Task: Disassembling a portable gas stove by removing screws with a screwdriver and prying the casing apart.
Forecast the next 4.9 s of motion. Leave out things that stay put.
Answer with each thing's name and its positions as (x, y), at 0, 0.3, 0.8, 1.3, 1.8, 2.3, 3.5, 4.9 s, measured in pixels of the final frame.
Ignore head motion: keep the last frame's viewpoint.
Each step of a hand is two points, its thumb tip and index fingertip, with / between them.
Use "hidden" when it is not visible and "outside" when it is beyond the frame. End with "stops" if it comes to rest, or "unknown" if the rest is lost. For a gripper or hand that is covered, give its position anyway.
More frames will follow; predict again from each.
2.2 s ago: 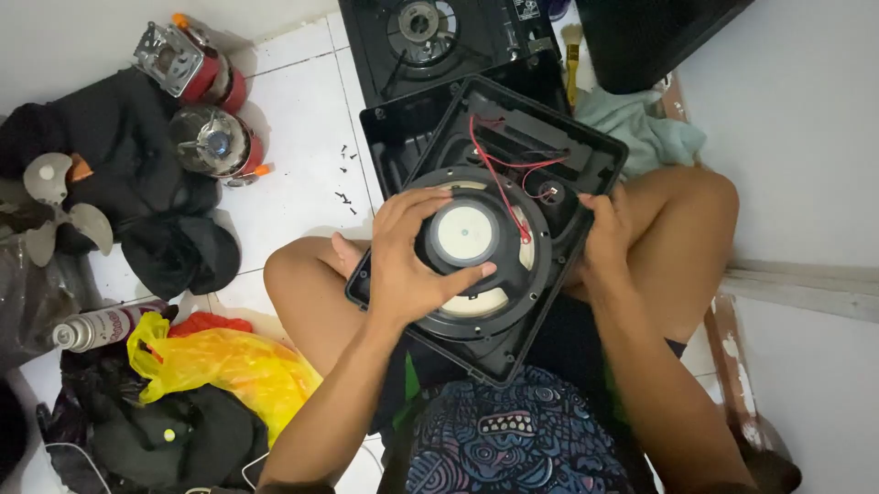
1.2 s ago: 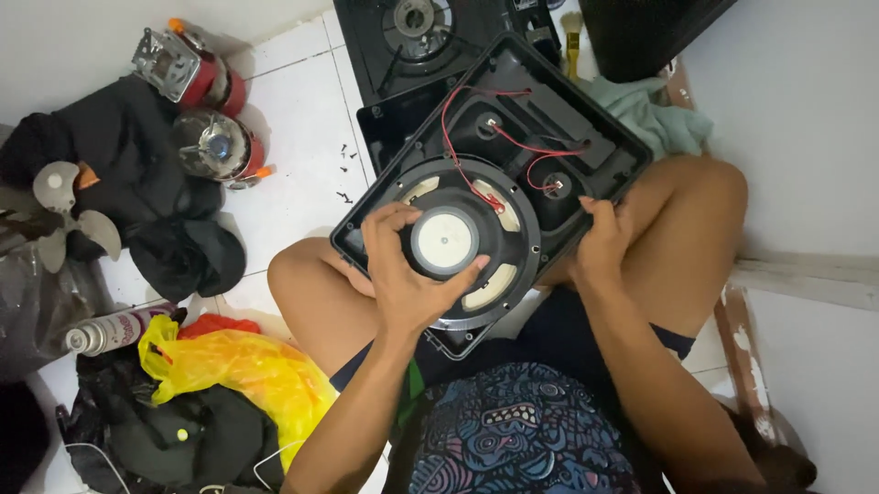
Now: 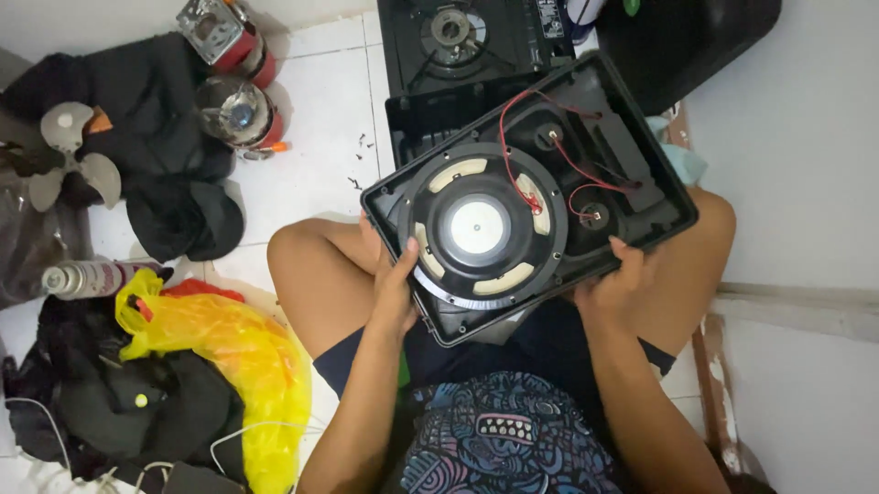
black speaker casing with woofer and red wires: (526, 200) (537, 213) (463, 155) (465, 74) (474, 35) (482, 133) (507, 154) (497, 144)
red-handled screwdriver: hidden hidden (669, 332) (665, 346) (636, 221) (612, 224) (606, 234) (632, 219)
left hand: (412, 235)/(391, 219) (413, 292)/(414, 269) (333, 294)/(341, 260) (359, 189)/(357, 156) (365, 91)/(341, 85) (402, 135)/(382, 118) (417, 165)/(391, 159) (470, 182)/(460, 125)
right hand: (621, 249)/(634, 225) (621, 263)/(657, 217) (754, 295)/(812, 217) (719, 296)/(709, 259) (646, 143)/(652, 125) (619, 169)/(630, 145) (609, 182)/(616, 178) (670, 150)/(651, 145)

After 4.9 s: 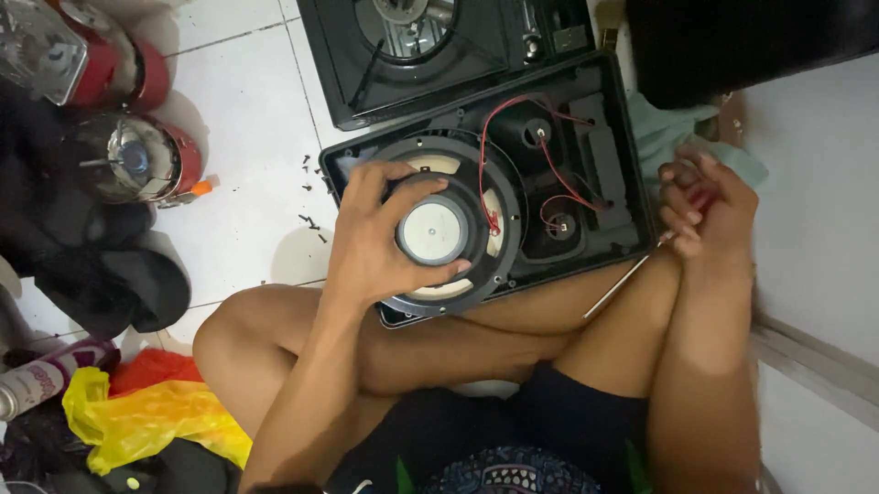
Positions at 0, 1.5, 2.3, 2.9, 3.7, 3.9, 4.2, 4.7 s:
red-handled screwdriver: (657, 247) (653, 251) (642, 266) (651, 246) (653, 267) stops
left hand: (463, 260)/(442, 188) (476, 260)/(446, 180) (482, 242)/(448, 175) (484, 234)/(448, 159) (290, 198)/(279, 198) (312, 216)/(307, 216) (301, 204)/(297, 201) (293, 188)/(303, 178)
right hand: (712, 162)/(686, 151) (706, 161)/(679, 152) (653, 190)/(649, 163) (678, 168)/(666, 155) (692, 204)/(697, 196) stops

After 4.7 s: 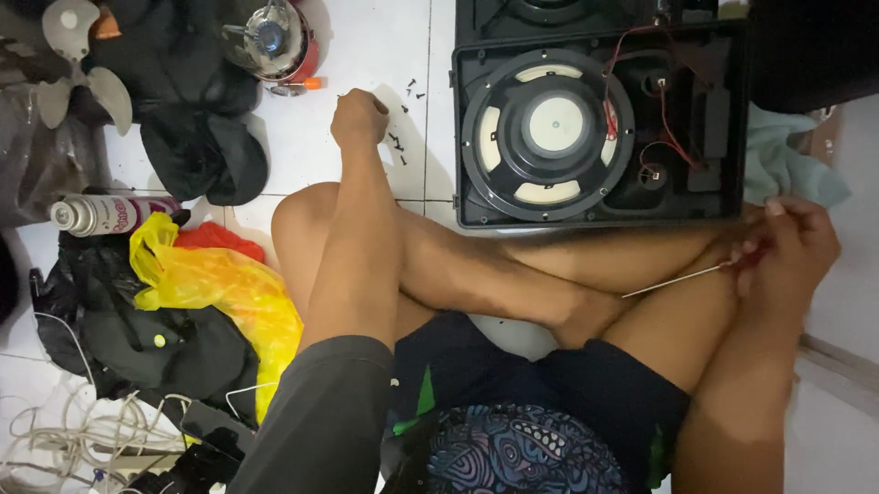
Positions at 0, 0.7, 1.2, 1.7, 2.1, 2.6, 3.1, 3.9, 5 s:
red-handled screwdriver: (709, 270) (712, 270) (712, 260) (774, 325) (750, 290) (754, 275) (757, 280) (764, 258) (787, 251)
left hand: (374, 124)/(385, 118) (391, 113)/(405, 103) (394, 55)/(397, 62) (564, 217)/(569, 230) (581, 216)/(592, 199) (583, 225)/(586, 212) (584, 225)/(591, 217) (581, 217)/(587, 177) (637, 205)/(634, 209)
right hand: (775, 206)/(779, 203) (786, 206)/(789, 204) (715, 243)/(766, 196) outside outside outside/(877, 334) outside outside/(863, 262) outside/(876, 259)

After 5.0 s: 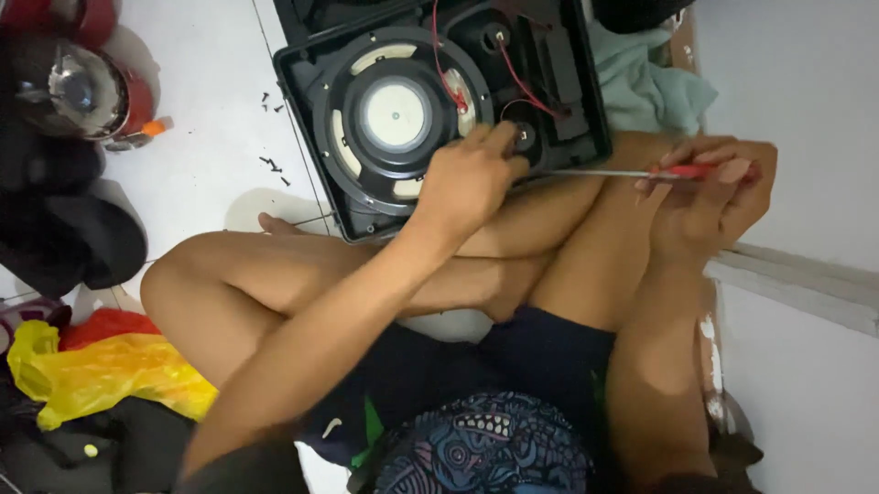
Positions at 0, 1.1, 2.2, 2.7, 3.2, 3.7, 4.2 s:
red-handled screwdriver: (643, 174) (662, 187) (540, 194) (464, 248) (468, 243) hidden hidden
small black screw: hidden (492, 175) (439, 185) (437, 200) (469, 223) (477, 214) (471, 214)
left hand: (510, 167)/(511, 170) (486, 186)/(484, 170) (464, 198)/(469, 182) (424, 203)/(452, 215) (452, 226)/(468, 232) (467, 227)/(471, 220) (462, 222)/(466, 219)
right hand: (743, 169)/(716, 160) (799, 188)/(740, 175) (639, 182)/(598, 193) (477, 276)/(483, 255) (494, 266)/(496, 235) (529, 275)/(529, 274) (515, 280)/(520, 284)

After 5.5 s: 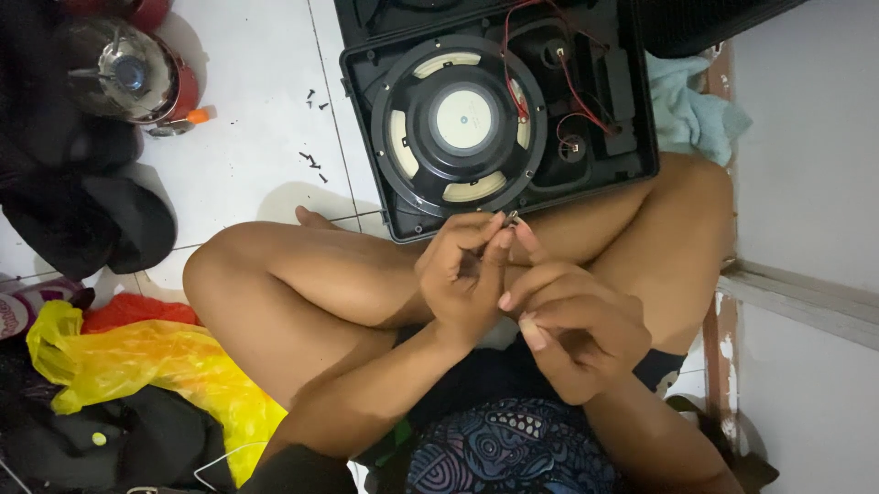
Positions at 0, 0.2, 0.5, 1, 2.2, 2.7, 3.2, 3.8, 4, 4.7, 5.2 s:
red-handled screwdriver: hidden hidden hidden hidden hidden (505, 308) (502, 304) (496, 322) stops
small black screw: (511, 217) (513, 220) (519, 225) (523, 216) hidden (501, 242) (499, 241) (485, 248) (474, 255) (480, 267) (482, 266)
left hand: (507, 224)/(500, 222) (507, 236)/(495, 233) (512, 240)/(505, 233) (514, 226)/(518, 216) (518, 247)/(535, 237) (496, 241)/(501, 261) (494, 240)/(506, 259) (481, 246)/(479, 268) (476, 249)/(463, 276) (485, 256)/(469, 282) (485, 253)/(469, 285)
right hand: (527, 319)/(526, 323) (519, 331)/(524, 334) (510, 336)/(517, 335) (587, 310)/(587, 310) (539, 336)/(546, 343) (554, 369)/(562, 379) (547, 368)/(559, 379) (589, 359)/(595, 366) (574, 378)/(584, 398) (553, 386)/(561, 401) (543, 381)/(552, 389)

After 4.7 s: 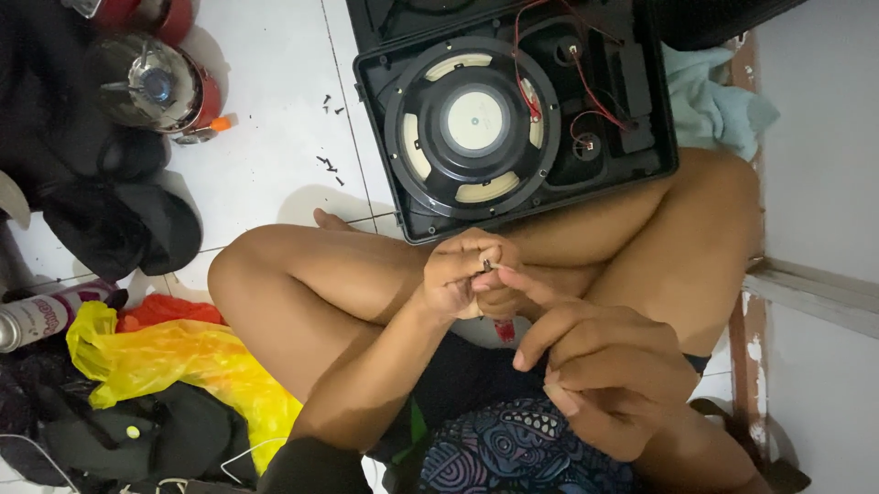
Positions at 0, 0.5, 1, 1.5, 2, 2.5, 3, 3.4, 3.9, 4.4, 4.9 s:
red-handled screwdriver: (504, 324) (502, 321) (501, 315) (505, 329) (493, 295) (498, 260) (521, 231) (578, 223) (668, 225) (669, 225) (673, 196)
small black screw: (488, 265) (490, 263) (501, 253) (467, 267) (494, 247) hidden hidden hidden (505, 179) (513, 179) (520, 173)
left hand: (493, 253)/(478, 280) (493, 250)/(477, 282) (500, 250)/(518, 265) (473, 259)/(455, 289) (497, 236)/(491, 263) (491, 187)/(515, 208) (489, 161)/(506, 159) (479, 143)/(497, 159) (497, 170)/(512, 169) (508, 178)/(517, 172) (513, 177)/(523, 165)
right hand: (558, 383)/(567, 398) (550, 378)/(557, 386) (563, 339)/(575, 346) (626, 259)/(704, 203) (719, 182)/(735, 175) (569, 229)/(564, 253) (507, 250)/(523, 236) (573, 240)/(593, 215) (727, 240)/(763, 222) (725, 235)/(762, 223) (734, 211)/(767, 187)

